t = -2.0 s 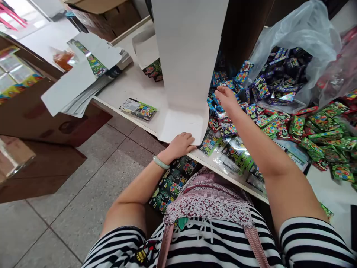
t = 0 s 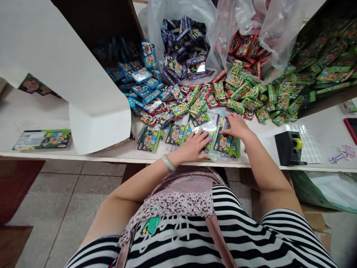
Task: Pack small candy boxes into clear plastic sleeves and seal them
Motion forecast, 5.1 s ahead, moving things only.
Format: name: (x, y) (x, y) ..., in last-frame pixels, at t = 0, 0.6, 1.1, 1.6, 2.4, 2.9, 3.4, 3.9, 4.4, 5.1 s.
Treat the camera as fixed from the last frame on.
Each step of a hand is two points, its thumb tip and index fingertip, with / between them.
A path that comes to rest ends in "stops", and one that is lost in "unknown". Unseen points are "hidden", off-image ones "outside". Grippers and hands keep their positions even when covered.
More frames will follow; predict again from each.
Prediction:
clear plastic sleeve with printed card: (229, 141) (227, 137) (247, 105) (195, 128) (185, 131) (184, 127) (193, 154) (198, 159) (197, 159) (193, 161)
left hand: (207, 156)/(211, 139) (212, 163)/(219, 141) (212, 164)/(217, 141) (189, 121)/(185, 126) (176, 134)/(181, 124) (178, 130)/(180, 131) (186, 142)/(180, 122) (189, 140)/(191, 140) (191, 140)/(194, 140) (192, 143)/(189, 144)
right hand: (218, 132)/(223, 117) (231, 118)/(234, 114) (273, 102)/(267, 104) (216, 127)/(217, 118) (192, 126)/(190, 128) (190, 131)/(191, 129) (203, 142)/(208, 124) (207, 143)/(199, 140) (208, 139)/(207, 139) (201, 143)/(203, 144)

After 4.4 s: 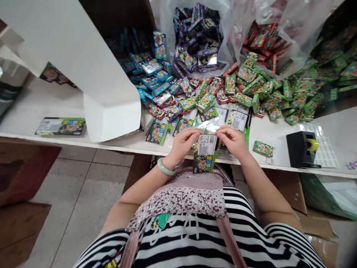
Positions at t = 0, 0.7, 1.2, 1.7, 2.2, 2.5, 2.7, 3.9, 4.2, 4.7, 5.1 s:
clear plastic sleeve with printed card: (205, 153) (201, 155) (201, 156) (203, 156) (203, 153) (206, 153) (206, 153) (199, 156) (192, 147) (190, 125) (195, 126)
small green candy box: hidden hidden hidden hidden hidden hidden hidden (204, 102) (204, 102) (208, 99) (223, 114)
left hand: (200, 134)/(203, 134) (200, 136)/(198, 137) (198, 144)/(200, 142) (201, 144)/(202, 142) (195, 138)/(195, 136) (202, 136)/(199, 134) (201, 137)/(198, 135) (202, 139)/(199, 132) (183, 126)/(183, 121) (173, 130)/(165, 121) (194, 140)/(193, 117)
right hand: (217, 134)/(216, 134) (210, 137)/(211, 139) (211, 145)/(211, 141) (214, 144)/(213, 143) (253, 134)/(250, 132) (262, 132)/(262, 132) (265, 131)/(268, 134) (197, 136)/(198, 133) (207, 117)/(207, 117) (208, 98)/(211, 90) (226, 111)/(227, 103)

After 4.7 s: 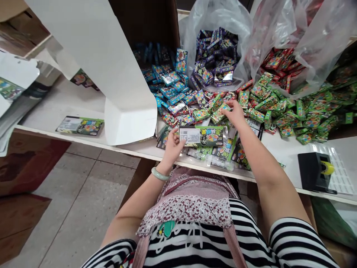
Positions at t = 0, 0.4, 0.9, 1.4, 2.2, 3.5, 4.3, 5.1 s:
clear plastic sleeve with printed card: (202, 136) (207, 137) (208, 139) (210, 148) (203, 139) (206, 145) (199, 137) (193, 134)
small green candy box: (221, 112) (235, 128) (235, 131) (228, 151) hidden hidden hidden hidden
small red candy box: hidden hidden hidden hidden (233, 109) (225, 144) hidden hidden
left hand: (185, 140)/(178, 130) (204, 151)/(205, 129) (202, 153)/(204, 125) (203, 160)/(209, 133) (200, 151)/(199, 127) (203, 157)/(205, 134) (199, 152)/(195, 126) (194, 148)/(188, 124)
right hand: (221, 111)/(224, 104) (238, 125)/(239, 118) (232, 142)/(229, 124) (233, 156)/(219, 141) (229, 114)/(235, 110) (232, 148)/(226, 132) (214, 107)/(212, 105) (223, 118)/(227, 103)

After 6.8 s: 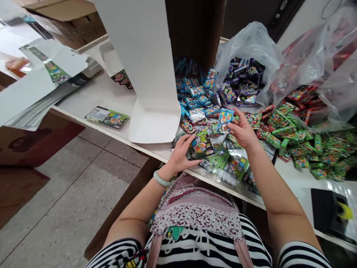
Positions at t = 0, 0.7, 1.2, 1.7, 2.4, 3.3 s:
clear plastic sleeve with printed card: (200, 146) (214, 151) (216, 154) (215, 156) (217, 160) (223, 176)
small blue candy box: (225, 121) (240, 153) (235, 154) (232, 156) (233, 163) (231, 155)
left hand: (201, 160)/(196, 134) (211, 165)/(212, 140) (213, 167)/(214, 143) (212, 167)/(213, 143) (211, 172)/(216, 148) (222, 168)/(220, 154)
right hand: (227, 125)/(230, 112) (241, 152)/(245, 142) (234, 155)/(235, 144) (234, 155)/(233, 146) (234, 161)/(230, 153) (236, 165)/(231, 154)

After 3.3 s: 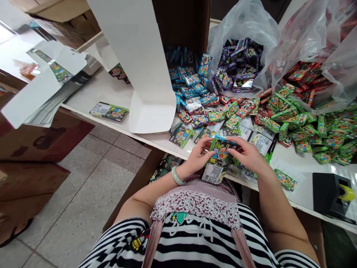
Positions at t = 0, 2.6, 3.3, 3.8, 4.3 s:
clear plastic sleeve with printed card: (216, 160) (212, 169) (222, 168) stops
left hand: (215, 152)/(214, 140) (217, 156)/(215, 156) (213, 149)/(212, 146) stops
right hand: (229, 149)/(225, 139) (226, 158)/(226, 155) (329, 188)/(325, 183) (353, 212)/(349, 211) (282, 159)/(280, 156)

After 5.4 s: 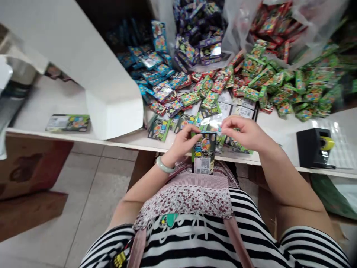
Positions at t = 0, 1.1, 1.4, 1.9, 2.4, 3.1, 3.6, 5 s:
clear plastic sleeve with printed card: (204, 152) (188, 144) (96, 92) (118, 107) (123, 108) stops
white sticker sheet: hidden hidden hidden hidden (268, 145) (313, 130) (266, 129) (243, 140)
left hand: (201, 135)/(197, 134) (178, 146)/(179, 142) (92, 99)/(91, 90) (133, 106)/(128, 101) (256, 134)/(258, 128) (279, 124)/(273, 121) (251, 119)/(248, 113) (228, 120)/(219, 123)
right hand: (222, 130)/(224, 132) (193, 128)/(198, 125) (192, 128)/(196, 126) (215, 147)/(213, 146) (277, 142)/(283, 136) (321, 134)/(347, 129) (278, 127)/(277, 121) (260, 129)/(257, 137)

